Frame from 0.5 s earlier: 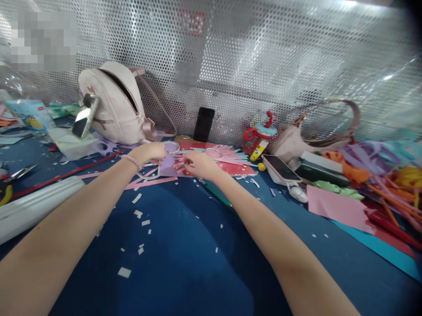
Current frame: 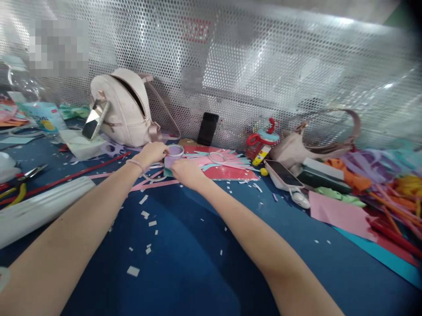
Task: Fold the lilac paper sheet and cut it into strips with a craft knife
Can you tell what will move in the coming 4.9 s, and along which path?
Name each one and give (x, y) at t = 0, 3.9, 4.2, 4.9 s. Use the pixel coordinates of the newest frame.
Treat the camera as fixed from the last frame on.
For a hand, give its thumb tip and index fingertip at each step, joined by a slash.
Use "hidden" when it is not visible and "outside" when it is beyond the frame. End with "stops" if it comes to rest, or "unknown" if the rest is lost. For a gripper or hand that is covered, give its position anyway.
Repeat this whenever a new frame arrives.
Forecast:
lilac paper sheet: (170, 163) hidden (206, 163) (178, 249)
roll of tape: (174, 152) hidden hidden (155, 143)

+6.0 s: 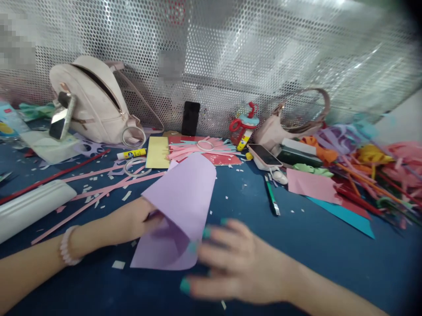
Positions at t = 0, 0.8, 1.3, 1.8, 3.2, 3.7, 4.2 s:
lilac paper sheet: (178, 211) (197, 208) (196, 201) (199, 198) stops
left hand: (161, 216)/(173, 207) (166, 212)/(164, 197) (168, 247)/(161, 259) (164, 248)/(162, 254) (156, 282)/(163, 253) (159, 234)/(156, 243) (165, 245)/(162, 245)
right hand: (223, 244)/(201, 239) (227, 234)/(230, 241) (210, 235)/(215, 243) (183, 238)/(185, 247) (182, 240)/(192, 245) (182, 239)/(188, 246) (181, 239)/(185, 246)

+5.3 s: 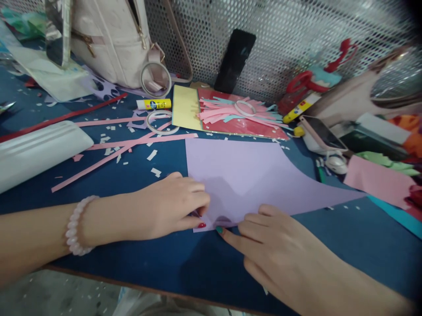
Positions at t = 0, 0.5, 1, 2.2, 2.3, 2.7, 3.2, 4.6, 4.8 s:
left hand: (201, 220)/(196, 218) (203, 222)/(196, 220) (203, 221)/(195, 219) (205, 220)/(212, 223) (205, 221)/(220, 223) (219, 224)/(232, 230) (245, 222)/(270, 235) (248, 223)/(269, 230) (247, 223)/(269, 229)
right hand: (244, 243)/(222, 244) (266, 235)/(240, 236) (298, 237)/(266, 229) (276, 212)/(285, 220) (275, 212)/(286, 220) (272, 213)/(289, 217) (276, 211)/(291, 220) (300, 253)/(269, 230) (307, 251)/(274, 228)

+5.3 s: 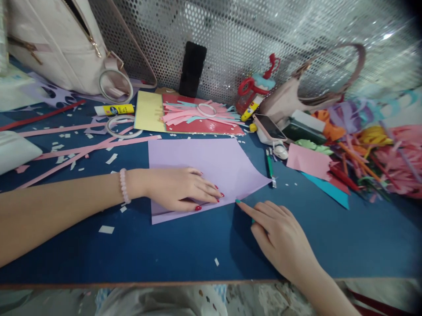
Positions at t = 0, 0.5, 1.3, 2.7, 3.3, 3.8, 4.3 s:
lilac paper sheet: (202, 172) (202, 173) (204, 172) (185, 164) stops
green craft knife: (270, 168) (270, 168) (270, 168) hidden (267, 177) (231, 256) (229, 255)
left hand: (201, 207)/(221, 209) (201, 207)/(219, 211) (200, 207)/(220, 212) (201, 215)/(215, 186) (207, 227)/(225, 202) (207, 233)/(225, 197) (204, 247)/(229, 227)
right hand: (257, 217)/(238, 204) (270, 211)/(252, 200) (283, 199)/(273, 191) (236, 130)/(235, 117) (268, 181)/(262, 168) (258, 290)/(227, 258) (248, 294)/(221, 254)

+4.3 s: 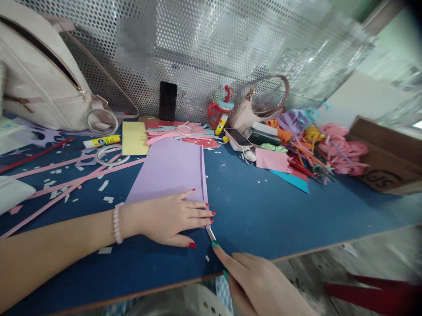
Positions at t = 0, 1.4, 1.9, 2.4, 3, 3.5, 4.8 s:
green craft knife: (218, 250) (221, 256) (224, 254) (225, 251) (226, 244) (229, 237) (229, 229)
left hand: (195, 247)/(213, 225) (195, 247)/(216, 228) (196, 245)/(215, 218) (195, 244)/(210, 213) (194, 244)/(209, 213) (194, 244)/(209, 213) (198, 216)/(209, 195)
right hand: (236, 278)/(211, 251) (235, 275)/(212, 246) (235, 268)/(211, 244) (237, 261)/(213, 242) (236, 251)/(213, 233) (235, 242)/(213, 225) (229, 228)/(209, 213)

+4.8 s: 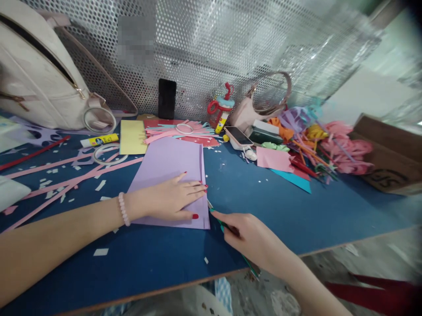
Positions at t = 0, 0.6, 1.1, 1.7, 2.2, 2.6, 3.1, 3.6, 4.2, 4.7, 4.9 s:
green craft knife: (229, 230) (230, 227) (231, 225) (237, 225) (238, 229) (232, 220) (232, 219) stops
left hand: (197, 216)/(209, 195) (193, 217)/(209, 198) (192, 216)/(210, 198) (192, 210)/(204, 203) (197, 203)/(212, 200) (197, 198)/(208, 197) (211, 196)/(213, 179) (206, 203)/(210, 183) (185, 205)/(207, 194) stops
right hand: (229, 228)/(208, 213) (231, 227)/(211, 212) (231, 223)/(211, 209) (238, 225)/(218, 210) (242, 232)/(218, 218) (233, 222)/(210, 209) (233, 220)/(210, 206) stops

